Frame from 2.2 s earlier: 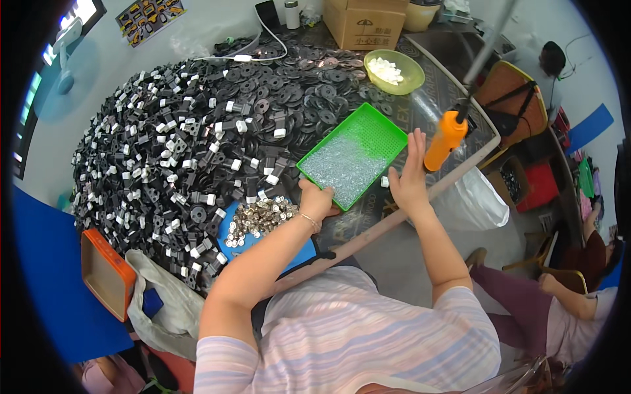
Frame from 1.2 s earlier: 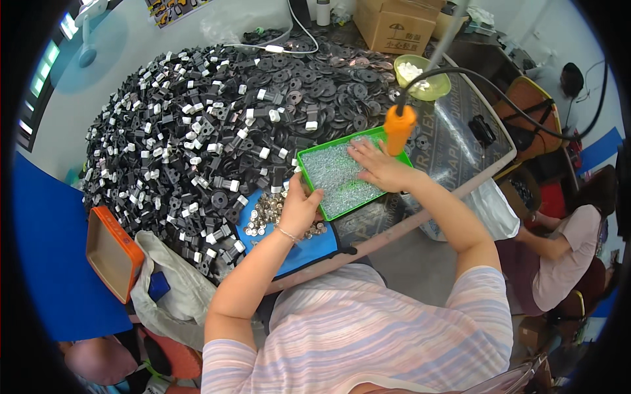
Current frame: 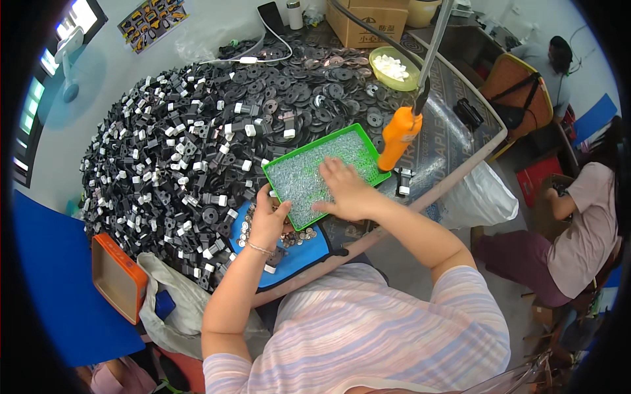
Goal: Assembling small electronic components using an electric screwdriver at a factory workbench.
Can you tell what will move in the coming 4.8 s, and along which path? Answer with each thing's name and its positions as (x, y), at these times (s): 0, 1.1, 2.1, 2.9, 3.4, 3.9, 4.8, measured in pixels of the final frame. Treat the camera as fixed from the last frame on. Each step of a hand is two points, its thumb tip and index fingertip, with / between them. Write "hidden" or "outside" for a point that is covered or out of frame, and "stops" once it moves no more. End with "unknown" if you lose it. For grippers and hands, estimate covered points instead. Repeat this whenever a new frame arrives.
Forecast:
green plastic screw tray: (326, 175) (324, 176) (318, 176) (335, 174) (335, 174) (334, 171) (331, 160)
orange electric screwdriver: (398, 138) (398, 138) (384, 137) (384, 107) (447, 105) (443, 116) (446, 115)
left hand: (289, 202)/(272, 185) (286, 203)/(269, 185) (283, 208)/(265, 189) (346, 178)/(335, 170) (299, 186)/(287, 167) (285, 190)/(278, 183) (271, 186)/(276, 182)
right hand: (314, 207)/(325, 164) (317, 206)/(336, 163) (367, 155)/(399, 125) (355, 116)/(356, 97) (415, 114)/(424, 98) (412, 128)/(427, 107) (415, 124)/(429, 105)

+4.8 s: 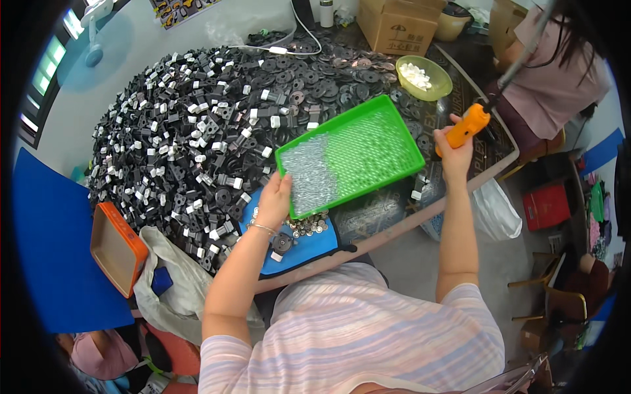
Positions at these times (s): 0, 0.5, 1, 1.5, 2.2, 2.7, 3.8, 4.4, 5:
green plastic screw tray: (349, 158) (340, 215) (406, 241) (408, 222) (370, 197) (364, 187) stops
orange electric screwdriver: (465, 128) (474, 136) (486, 153) (494, 162) (460, 164) (459, 164) (404, 181) (401, 182) (377, 214)
black round-capped component with white plug: (281, 244) (281, 244) (281, 244) (281, 244) (281, 244) (281, 244) (297, 247) (303, 246) (303, 244)
left hand: (287, 176)/(293, 173) (331, 154)/(329, 152) (436, 189)/(433, 189) (430, 175)/(430, 173) (392, 151)/(394, 149) (293, 197)/(290, 189) (305, 259)/(286, 237) (311, 257)/(297, 236) (313, 256)/(298, 236)
right hand: (434, 133)/(450, 117) (448, 138)/(464, 121) (459, 152)/(477, 135) (470, 157)/(486, 143) (428, 165)/(454, 140) (435, 167)/(442, 142) (359, 196)/(367, 174) (360, 197)/(368, 177) (319, 248)/(320, 216)

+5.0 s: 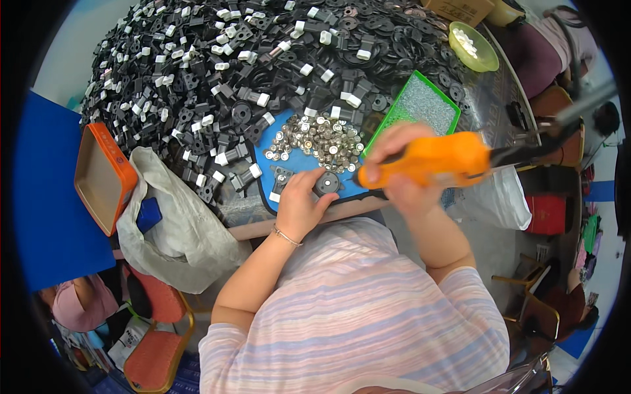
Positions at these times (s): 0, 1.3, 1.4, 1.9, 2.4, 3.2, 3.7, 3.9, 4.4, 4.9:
orange electric screwdriver: (426, 163) (441, 127) (442, 128) (439, 126) (440, 126) (385, 164) (398, 163) (451, 136) (447, 130) (460, 137)
right hand: (383, 182)/(387, 144) (408, 133)/(414, 112) (406, 133)/(413, 110) (408, 132)/(414, 110) (409, 130)/(415, 109) (341, 185)/(343, 159) (349, 195)/(346, 164) (412, 146)/(416, 119) (414, 133)/(421, 113) (430, 139)/(435, 118)

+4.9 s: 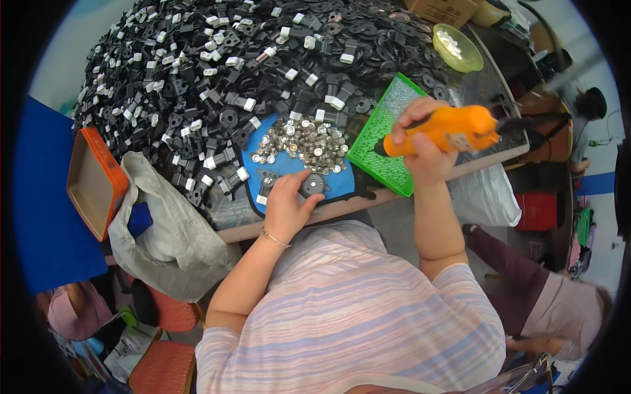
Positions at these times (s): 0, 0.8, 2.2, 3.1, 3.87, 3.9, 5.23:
orange electric screwdriver: (442, 132) (317, 174) (450, 138) (458, 148) (456, 145) (455, 144) hidden
black round-capped component with white plug: (313, 185) hidden (226, 207) stops
black component housing with white plug: (266, 182) (266, 182) (282, 175) hidden (286, 176) (286, 176) (281, 178)
black round plastic cap: hidden hidden hidden hidden (321, 113) (312, 132) (282, 172)
left hand: (320, 198)/(307, 174) (314, 193)/(310, 174) (283, 193)/(277, 184) (355, 110)/(355, 105) (314, 114)/(320, 111) (306, 124)/(313, 119) (297, 187)/(279, 162)
right hand: (411, 135)/(416, 115) (287, 207)/(281, 171) (431, 140)/(434, 118) (439, 149)/(444, 129) (434, 145)/(439, 124) (435, 145)/(440, 124) unknown

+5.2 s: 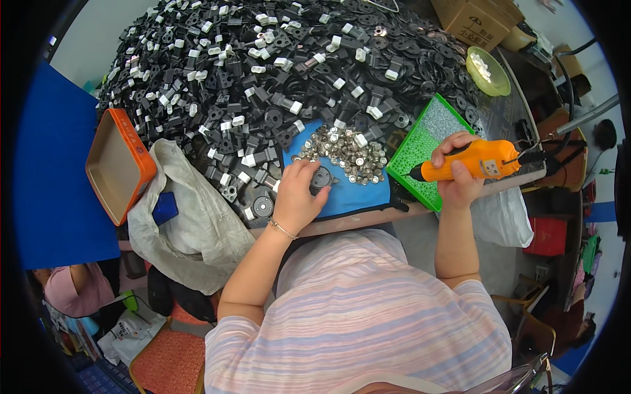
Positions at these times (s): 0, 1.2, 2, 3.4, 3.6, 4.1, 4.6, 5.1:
orange electric screwdriver: hidden (471, 164) (471, 159) (423, 162) (428, 168) (434, 171) (431, 170) (409, 161)
black component housing with white plug: (318, 183) (348, 192) (347, 193) hidden (344, 196) (344, 196) (347, 193) (348, 192)
black round plastic cap: (320, 177) (349, 188) stops
left hand: (333, 193)/(319, 167) (354, 202)/(350, 175) (354, 202)/(350, 175) (354, 193)/(348, 174) (348, 190)/(346, 183) (346, 189)/(343, 183) (351, 192)/(347, 178) (355, 200)/(349, 174)

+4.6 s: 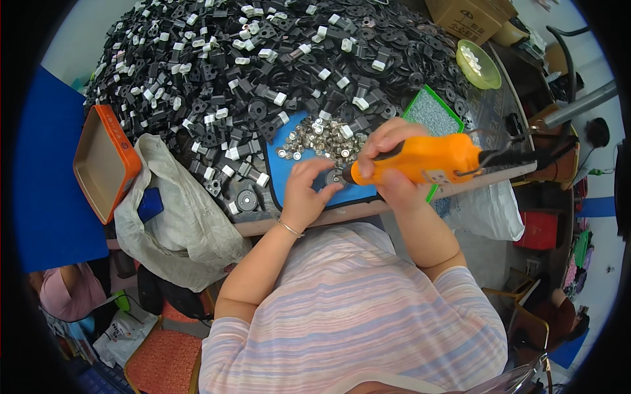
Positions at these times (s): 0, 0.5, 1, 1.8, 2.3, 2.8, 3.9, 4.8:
orange electric screwdriver: (418, 161) (395, 152) (392, 154) (417, 155) (419, 159) (401, 150) (459, 140) (462, 143)
right hand: (379, 176)/(380, 144) (350, 165)/(355, 142) (344, 168)/(349, 144) (379, 168)/(380, 140) (381, 172)/(381, 143) (356, 163)/(361, 139) (437, 140)/(442, 122) (439, 141)/(447, 125)

